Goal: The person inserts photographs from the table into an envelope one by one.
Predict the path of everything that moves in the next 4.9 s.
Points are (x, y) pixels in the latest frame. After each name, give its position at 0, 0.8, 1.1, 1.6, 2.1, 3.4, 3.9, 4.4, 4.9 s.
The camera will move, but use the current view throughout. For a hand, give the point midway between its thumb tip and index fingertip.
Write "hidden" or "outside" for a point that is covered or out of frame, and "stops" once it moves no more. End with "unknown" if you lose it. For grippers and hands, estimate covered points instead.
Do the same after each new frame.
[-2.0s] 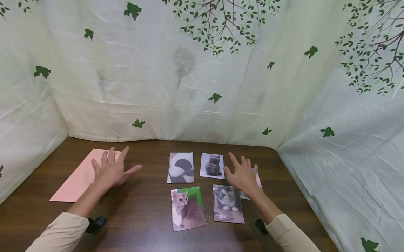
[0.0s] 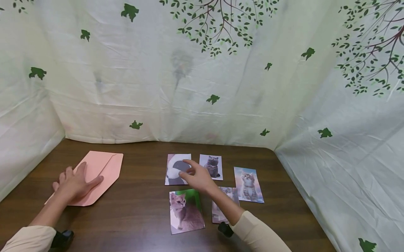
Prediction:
pink envelope: (90, 177) (92, 178) (98, 177) (110, 176) (125, 174) (145, 175) stops
left hand: (88, 170) (91, 170) (95, 169) (106, 169) (122, 165) (143, 165) stops
right hand: (175, 166) (169, 168) (172, 167) (178, 166) (186, 164) (192, 154) (189, 152) (187, 152) (185, 154)

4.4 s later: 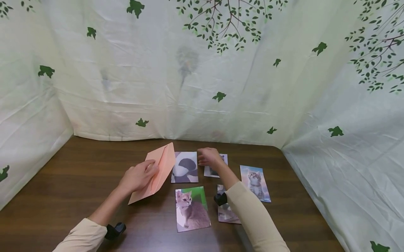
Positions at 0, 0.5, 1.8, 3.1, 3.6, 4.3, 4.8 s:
photo of a gray and white rounded shape: (185, 167) (185, 167) (185, 167) (182, 169) (181, 171) (191, 165) (197, 157)
right hand: (193, 150) (191, 152) (188, 149) (186, 152) (185, 156) (196, 151) (203, 144)

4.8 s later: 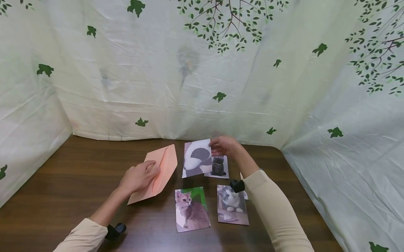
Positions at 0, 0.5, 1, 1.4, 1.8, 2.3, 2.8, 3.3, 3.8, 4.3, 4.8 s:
photo of a gray and white rounded shape: (197, 157) (191, 157) (180, 162) (176, 164) (171, 164) (167, 166) (165, 166) (164, 167) (161, 169) (159, 172) (158, 172)
right hand: (203, 145) (198, 142) (187, 148) (182, 150) (177, 150) (171, 152) (169, 153) (166, 155) (162, 157) (159, 159) (159, 159)

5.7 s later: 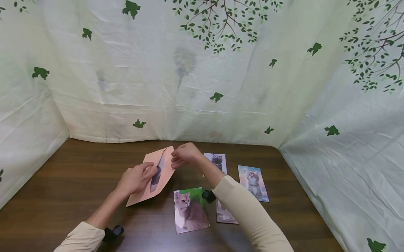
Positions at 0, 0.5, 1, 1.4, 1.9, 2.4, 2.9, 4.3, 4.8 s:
photo of a ginger cat on green background: (191, 210) (191, 210) (191, 210) (191, 210) (191, 210) (191, 210) (190, 212) (190, 203) (189, 200)
right hand: (166, 155) (178, 158) (187, 170) (192, 178) (194, 183) (194, 186) (195, 190) (194, 182) (193, 180)

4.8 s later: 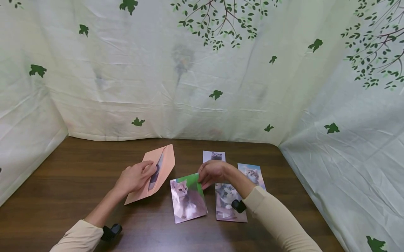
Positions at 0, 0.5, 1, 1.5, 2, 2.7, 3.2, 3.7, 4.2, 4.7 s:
photo of a gray and white rounded shape: (155, 172) (155, 172) (155, 172) (155, 172) (153, 177) (152, 180) hidden hidden hidden hidden
photo of a ginger cat on green background: (188, 198) (191, 191) (194, 175) (188, 159) (174, 160) (168, 167) (162, 168) (160, 170) (158, 172) (157, 172)
right hand: (192, 178) (193, 171) (197, 157) (194, 145) (182, 146) (175, 151) (168, 151) (162, 154) (159, 157) (157, 159)

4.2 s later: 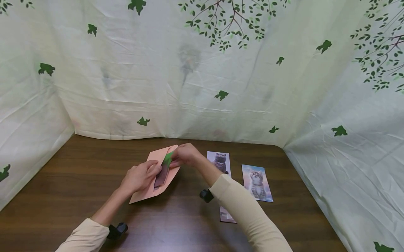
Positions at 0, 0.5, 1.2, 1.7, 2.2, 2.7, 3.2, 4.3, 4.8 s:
pink envelope: (155, 174) (155, 174) (155, 175) (155, 174) (155, 174) (157, 174) (160, 173) (165, 172) (165, 172)
right hand: (164, 157) (162, 159) (159, 161) (159, 160) (162, 159) (179, 149) (197, 149) (228, 163) (234, 169)

